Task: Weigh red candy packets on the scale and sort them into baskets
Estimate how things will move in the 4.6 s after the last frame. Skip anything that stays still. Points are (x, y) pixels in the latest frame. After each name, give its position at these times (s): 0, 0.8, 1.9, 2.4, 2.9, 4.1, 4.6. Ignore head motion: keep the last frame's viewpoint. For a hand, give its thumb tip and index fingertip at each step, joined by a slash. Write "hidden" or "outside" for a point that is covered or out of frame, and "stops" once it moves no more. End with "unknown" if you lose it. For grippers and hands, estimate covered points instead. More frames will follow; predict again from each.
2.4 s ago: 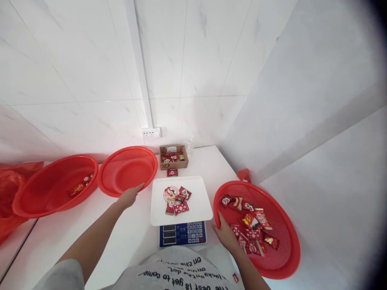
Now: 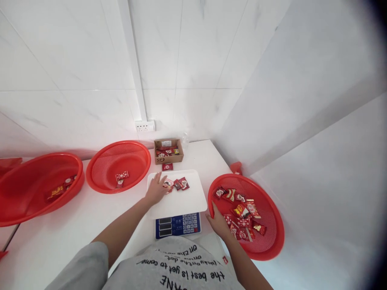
pink and red candy packets: (176, 184) (181, 188) (131, 177) stops
small dark red candy packet: hidden hidden hidden hidden hidden (198, 207) (177, 207)
red polka-dot candy packet: hidden hidden hidden hidden hidden (204, 212) (186, 209)
small orange-red candy packet: hidden hidden hidden hidden hidden (211, 220) (194, 223)
left hand: (168, 186)/(165, 175) (183, 193)/(183, 191) (171, 194)/(169, 183) (164, 200)/(162, 191) (163, 203)/(162, 193) (188, 212)/(190, 204) (182, 207)/(180, 209)
right hand: (208, 213)/(212, 200) (208, 215)/(210, 201) (214, 223)/(213, 213) (233, 219)/(233, 206) (223, 209)/(237, 204) (204, 208)/(200, 204) (188, 209)/(187, 207)

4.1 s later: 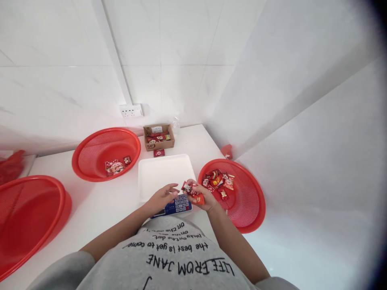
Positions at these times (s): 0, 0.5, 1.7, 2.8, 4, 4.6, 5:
small dark red candy packet: (186, 188) (164, 190) (158, 176) stops
red polka-dot candy packet: (193, 192) (176, 191) (174, 181) stops
small orange-red candy packet: (199, 199) (183, 202) (182, 178) stops
red polka-dot candy packet: hidden hidden hidden hidden hidden (216, 187) (204, 174)
left hand: (177, 193)/(180, 186) (171, 189)/(170, 191) (167, 194)/(166, 195) (167, 195)/(165, 196) stops
right hand: (192, 189)/(189, 185) (177, 190)/(176, 189) (197, 183)/(197, 179) unknown

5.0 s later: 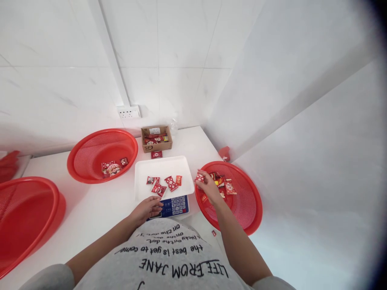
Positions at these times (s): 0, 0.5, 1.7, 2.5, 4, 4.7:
red plastic mesh basket: (102, 155) (102, 155) (102, 155) (102, 155) (100, 156) (99, 164)
pink and red candy packets: (117, 166) (117, 166) (117, 166) (117, 166) (117, 166) (110, 178)
red polka-dot candy packet: (200, 176) (161, 171) stops
left hand: (163, 199)/(160, 199) (159, 197)/(158, 195) (175, 187)/(178, 176) (177, 193)/(178, 187) (114, 180)/(111, 174) (85, 181)/(71, 182)
right hand: (197, 181)/(198, 171) (192, 195)/(191, 186) (204, 215)/(203, 203) (205, 215)/(203, 204) (206, 212)/(204, 201) (206, 212)/(204, 203)

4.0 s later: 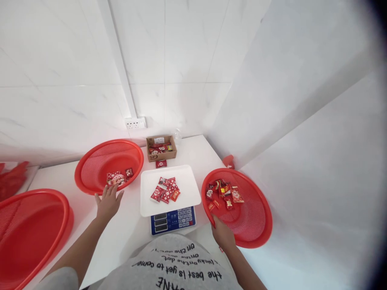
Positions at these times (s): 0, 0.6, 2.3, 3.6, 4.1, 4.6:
red plastic mesh basket: (109, 167) (108, 175) (18, 237) stops
red plastic mesh basket: (28, 235) (28, 235) (54, 258) (98, 184) stops
red polka-dot candy packets: (113, 176) (108, 181) (64, 189) hidden hidden hidden
pink and red candy packets: (123, 176) (116, 188) (75, 189) hidden hidden hidden
left hand: (121, 191)/(117, 184) (92, 192)/(78, 192) (111, 202)/(90, 200) (147, 195)/(146, 183) (156, 189)/(162, 183) (142, 179)/(137, 170)

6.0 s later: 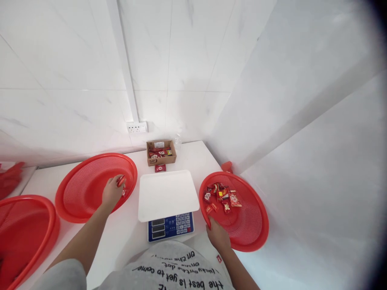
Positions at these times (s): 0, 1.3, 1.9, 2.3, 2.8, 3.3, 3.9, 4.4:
small orange-red candy packet: (121, 181) (133, 184) stops
large orange-red snack packet: (235, 199) (235, 199) (235, 199) (235, 199) (223, 200) (229, 197) (237, 193) (230, 188)
left hand: (124, 180)/(122, 176) (189, 225)/(192, 215) (209, 228)/(209, 215) (208, 224)/(209, 217) (207, 226)/(207, 217) (209, 226)/(208, 217) (215, 225)/(213, 220) (215, 215)/(212, 210)

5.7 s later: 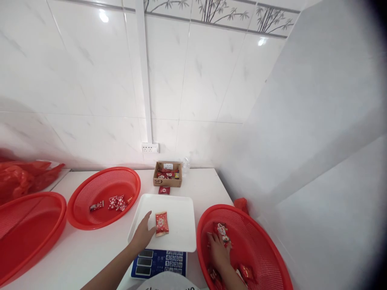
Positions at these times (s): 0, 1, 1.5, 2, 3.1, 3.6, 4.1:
red candy packet with white lettering: hidden (180, 246) (181, 252) (180, 254) (179, 243) (173, 226) (178, 223)
left hand: (155, 226)/(151, 212) (181, 244)/(175, 251) (180, 243)/(174, 256) (180, 244)/(171, 256) (177, 238)/(174, 248) (171, 225)/(171, 231) (175, 234)/(175, 239)
right hand: (214, 244)/(207, 234) (179, 253)/(181, 254) (183, 249)/(184, 262) (182, 249)/(184, 264) (201, 241)/(199, 247) (215, 273)/(207, 261) (220, 273)/(213, 264)

